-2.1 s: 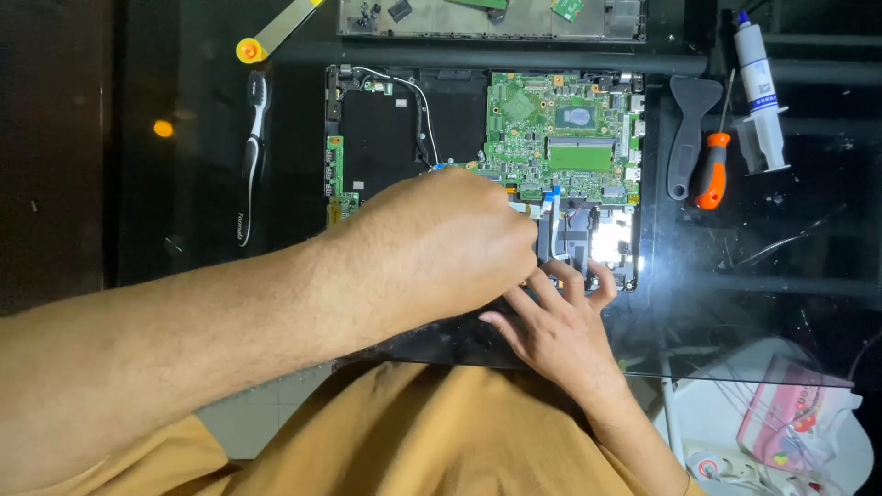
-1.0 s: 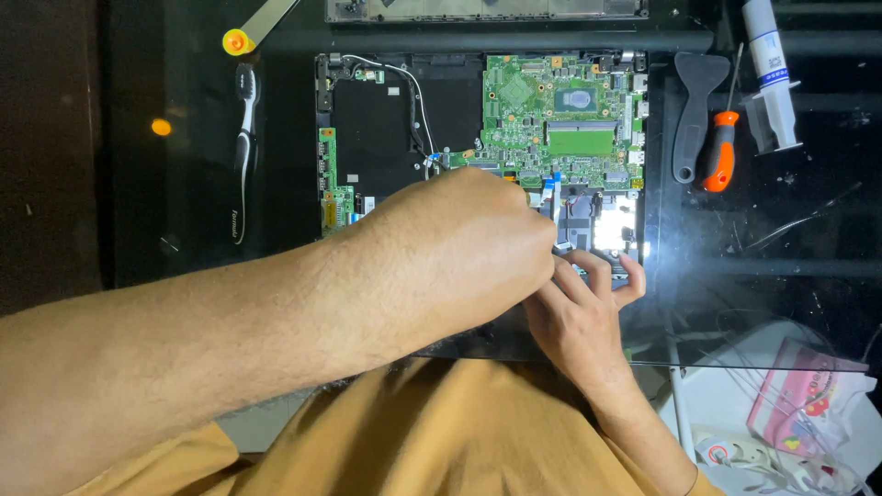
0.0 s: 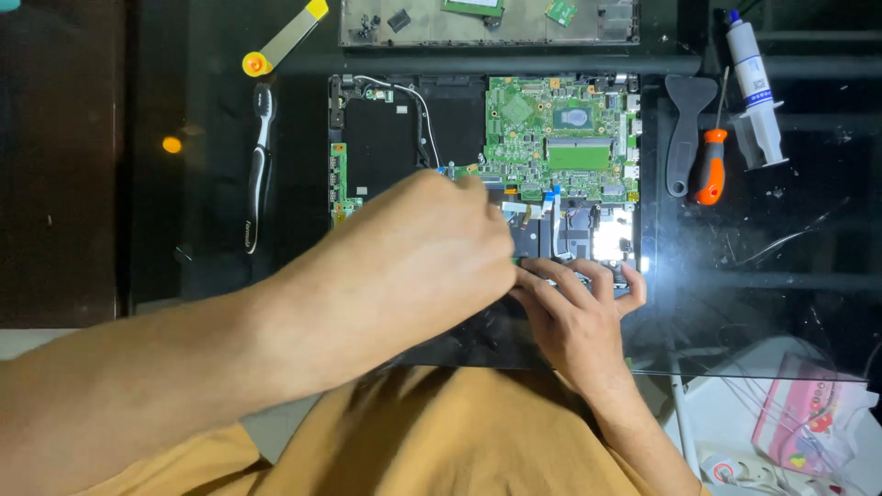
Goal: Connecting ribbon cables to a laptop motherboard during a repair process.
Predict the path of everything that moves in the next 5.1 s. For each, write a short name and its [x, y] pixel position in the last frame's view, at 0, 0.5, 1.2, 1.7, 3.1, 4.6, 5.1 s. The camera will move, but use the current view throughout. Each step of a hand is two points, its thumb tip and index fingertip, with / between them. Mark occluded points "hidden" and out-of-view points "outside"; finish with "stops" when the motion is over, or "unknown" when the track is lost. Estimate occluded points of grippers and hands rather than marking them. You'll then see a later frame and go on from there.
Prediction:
black precision screwdriver with taped shaft: hidden [449, 294] [448, 313] [449, 318] [442, 302] [463, 331] [467, 317]
left hand: [450, 244]/[432, 288] [436, 307]/[422, 297] [429, 323]/[413, 320] [434, 330]/[412, 324] [436, 316]/[418, 300] [444, 343]/[434, 333] [453, 328]/[445, 314]
right hand: [517, 279]/[518, 276] [540, 303]/[558, 286] [517, 300]/[535, 296] [516, 310]/[541, 300] [516, 301]/[525, 302] [602, 288]/[603, 280] [591, 282]/[586, 274]

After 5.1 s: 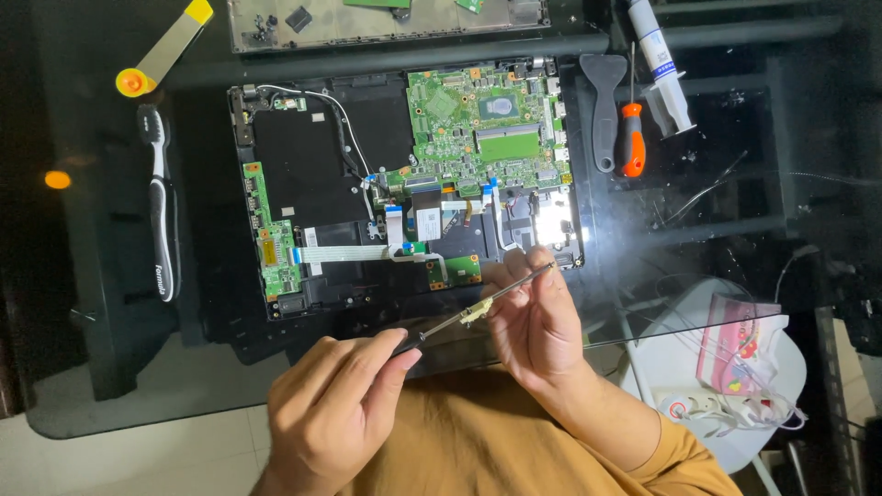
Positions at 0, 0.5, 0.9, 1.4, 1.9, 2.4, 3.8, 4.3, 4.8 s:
black precision screwdriver with taped shaft: [423, 336] [367, 319] [440, 295] [450, 289] hidden hidden hidden hidden hidden
left hand: [411, 351]/[400, 337] [360, 321]/[338, 332] [396, 290]/[403, 312] [403, 283]/[409, 309] [441, 283]/[439, 309] [490, 289]/[470, 331] [531, 266]/[526, 289] [529, 268]/[537, 305] [529, 253]/[507, 219]
right hand: [542, 276]/[537, 268] [500, 299]/[507, 274] [485, 327]/[492, 272] [488, 323]/[489, 273] [491, 323]/[490, 274] [504, 311]/[519, 297] [517, 265]/[523, 252] [528, 266]/[535, 262] [526, 299]/[537, 309]

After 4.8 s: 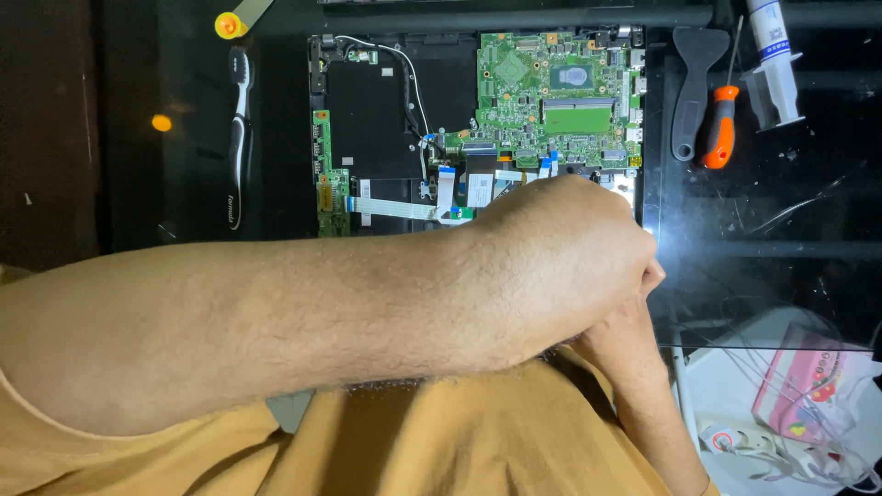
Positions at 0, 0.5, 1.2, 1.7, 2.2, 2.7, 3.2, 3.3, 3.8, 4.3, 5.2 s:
long white ribbon cable: [405, 211] [405, 211] [405, 211] [405, 211] [405, 211] [405, 211] [405, 211] [405, 211] [385, 210] [365, 209] [397, 210]
left hand: [578, 236]/[560, 195] [467, 174]/[443, 230] [265, 210]/[263, 204] [268, 208]/[265, 200] [276, 204]/[266, 196] [283, 206]/[263, 198] [294, 198]/[286, 196] [365, 201]/[354, 197] [452, 214]/[438, 209] [442, 229]/[447, 219] [432, 237]/[430, 222]
right hand: [569, 289]/[578, 299] [523, 304]/[532, 260] [518, 300]/[522, 261] [517, 299]/[523, 258] [585, 247]/[594, 238] [674, 247]/[649, 234] [675, 247]/[655, 230] [665, 245]/[649, 230] [649, 253]/[627, 233] [519, 238]/[501, 232] [496, 226]/[448, 215]

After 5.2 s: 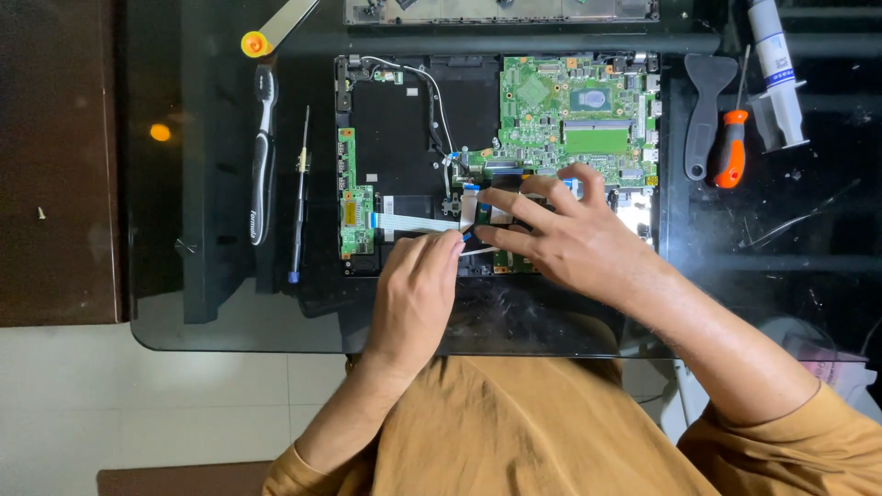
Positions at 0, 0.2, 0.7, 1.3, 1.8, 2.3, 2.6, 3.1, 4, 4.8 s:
long white ribbon cable: [425, 223] [422, 223] [395, 222] stops
left hand: [461, 250]/[460, 236] [462, 246]/[461, 234] [460, 242]/[471, 230] [461, 236]/[477, 225] [448, 243]/[472, 222] [454, 237]/[474, 222] [454, 238]/[474, 221] [453, 241]/[475, 222] [467, 231]/[478, 224] [464, 232]/[475, 225]
right hand: [523, 239]/[477, 228] [524, 229]/[478, 228] [535, 244]/[508, 226] [538, 243]/[513, 227] [541, 247]/[513, 230] [537, 252]/[514, 231] [543, 248]/[513, 231] [540, 249]/[513, 232] [512, 255]/[492, 228] [495, 274]/[490, 231]

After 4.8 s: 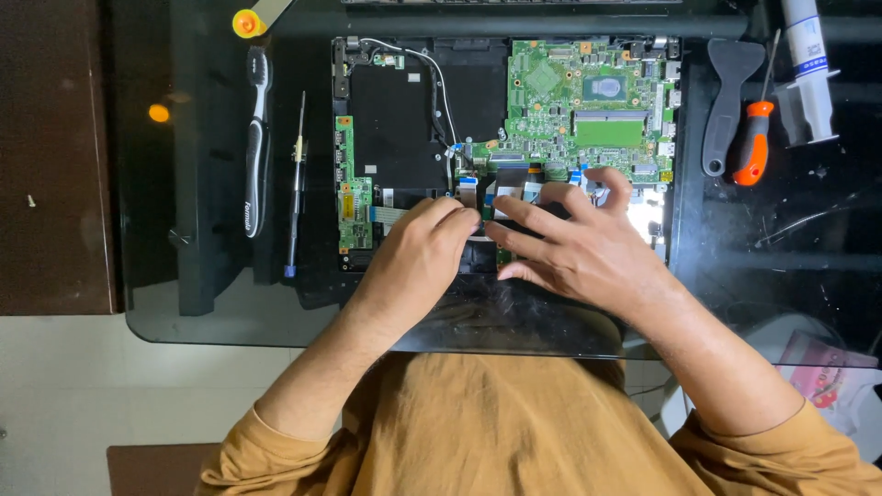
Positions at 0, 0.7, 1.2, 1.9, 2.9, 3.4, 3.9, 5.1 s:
wide black ribbon cable with white label: [509, 189] [509, 186] [508, 191] [510, 245] [531, 210] [541, 203] [528, 176] [528, 210]
narrow white ribbon cable with blue tip: [533, 187] [533, 187] [530, 186] [526, 185] [513, 185] [518, 184] [501, 180] [507, 181]
left hand: [464, 227]/[476, 220] [470, 226]/[476, 218] [456, 216]/[449, 207] [496, 192]/[506, 178] [490, 188]/[490, 186] stops
right hand: [496, 272]/[491, 226] [498, 277]/[487, 223] [495, 264]/[503, 214] [506, 262]/[500, 242] [563, 206]/[539, 183] [567, 216]/[514, 190] [553, 209]/[503, 205] [536, 216]/[489, 199]

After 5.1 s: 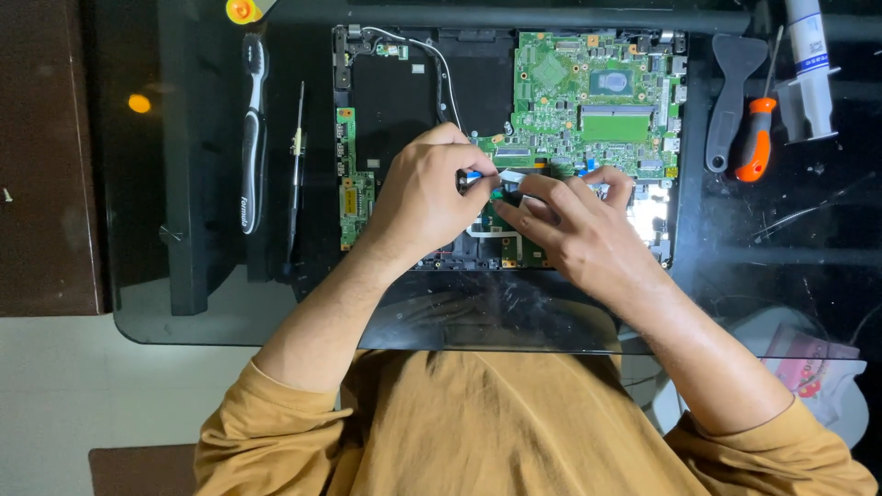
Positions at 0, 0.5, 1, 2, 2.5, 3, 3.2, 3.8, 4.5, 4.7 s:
right hand: [541, 212]/[495, 195] [561, 210]/[500, 190] [534, 197]/[511, 197] [542, 193]/[536, 195] stops

